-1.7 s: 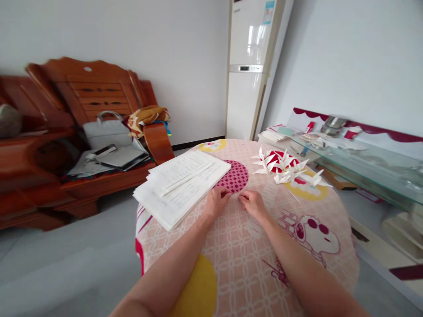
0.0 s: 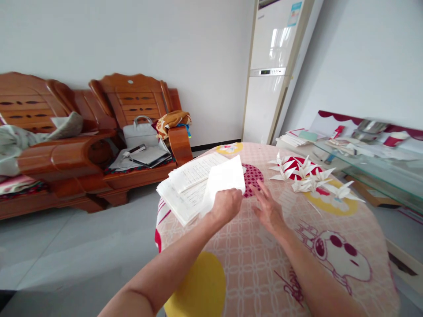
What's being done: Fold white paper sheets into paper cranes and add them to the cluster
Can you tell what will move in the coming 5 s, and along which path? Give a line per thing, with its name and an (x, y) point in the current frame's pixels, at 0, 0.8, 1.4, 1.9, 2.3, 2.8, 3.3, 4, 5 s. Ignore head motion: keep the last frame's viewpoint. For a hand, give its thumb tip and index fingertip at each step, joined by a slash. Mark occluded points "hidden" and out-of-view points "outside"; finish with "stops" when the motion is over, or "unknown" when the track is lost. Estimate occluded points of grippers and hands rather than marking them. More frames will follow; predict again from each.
white paper sheet: (223, 180) (261, 203) (262, 204) (261, 207) stops
left hand: (238, 197)/(237, 199) (249, 206)/(242, 212) (243, 201)/(239, 187) (241, 206)/(239, 191) (240, 206)/(239, 192) (239, 207)/(238, 192) (240, 207)/(238, 192) (240, 207)/(237, 191) (239, 207)/(238, 196)
right hand: (257, 205)/(250, 188) (282, 211)/(283, 217) (284, 209)/(284, 206) (284, 214)/(279, 208) stops

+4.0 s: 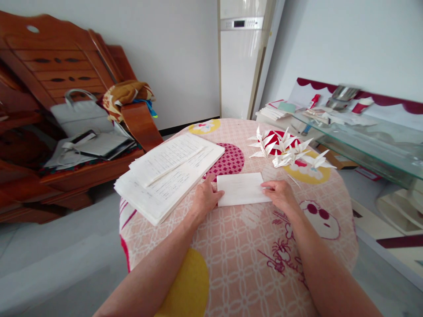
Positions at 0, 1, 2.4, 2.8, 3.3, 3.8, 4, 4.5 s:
left hand: (220, 192)/(216, 176) (220, 192)/(217, 180) (232, 203)/(252, 203) (233, 204)/(251, 204) (229, 208)/(240, 210) (218, 209)/(221, 213) (215, 206)/(216, 209) (223, 205)/(236, 198)
right hand: (264, 190)/(261, 185) (265, 190)/(261, 185) (267, 189)/(264, 185) (257, 198)/(252, 199) (262, 204)/(258, 205) (274, 204)/(271, 205) (278, 201)/(275, 203) (253, 198)/(250, 195)

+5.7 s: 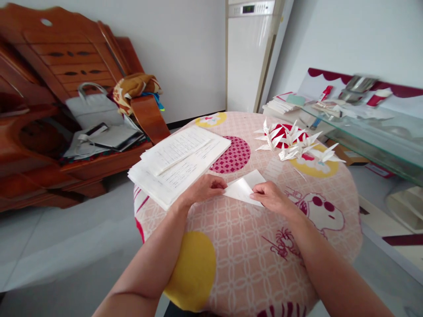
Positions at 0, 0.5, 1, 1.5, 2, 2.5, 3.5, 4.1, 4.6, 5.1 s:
left hand: (224, 192)/(224, 194) (226, 185)/(223, 190) (227, 185)/(223, 188) (228, 184)/(223, 188) (225, 184)/(222, 188) (226, 184)/(222, 187) (216, 182)/(219, 181) (244, 199)/(249, 188) (247, 206)/(253, 193) (248, 208)/(255, 194)
right hand: (252, 195)/(262, 201) (255, 194)/(247, 183) (254, 192)/(248, 187) (255, 191)/(248, 187) (257, 191)/(249, 185) (256, 191)/(248, 185) (256, 191)/(248, 186) (255, 191)/(247, 186) (262, 198)/(255, 186) (270, 200)/(261, 186)

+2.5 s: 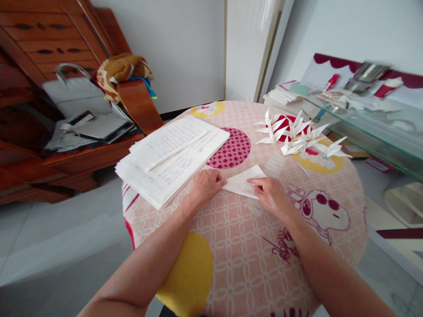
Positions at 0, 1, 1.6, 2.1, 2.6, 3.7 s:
white paper sheet: (244, 182) (243, 183) (249, 181) (249, 183) (252, 183) (253, 183)
left hand: (224, 180)/(220, 184) (213, 179)/(216, 177) (243, 197)/(249, 184) (247, 205)/(253, 190) (247, 207)/(255, 191) (247, 207)/(256, 192)
right hand: (256, 188)/(247, 181) (256, 188)/(248, 182) (255, 187)/(246, 183) (262, 195)/(255, 182) (271, 197)/(262, 182) (275, 207)/(275, 209)

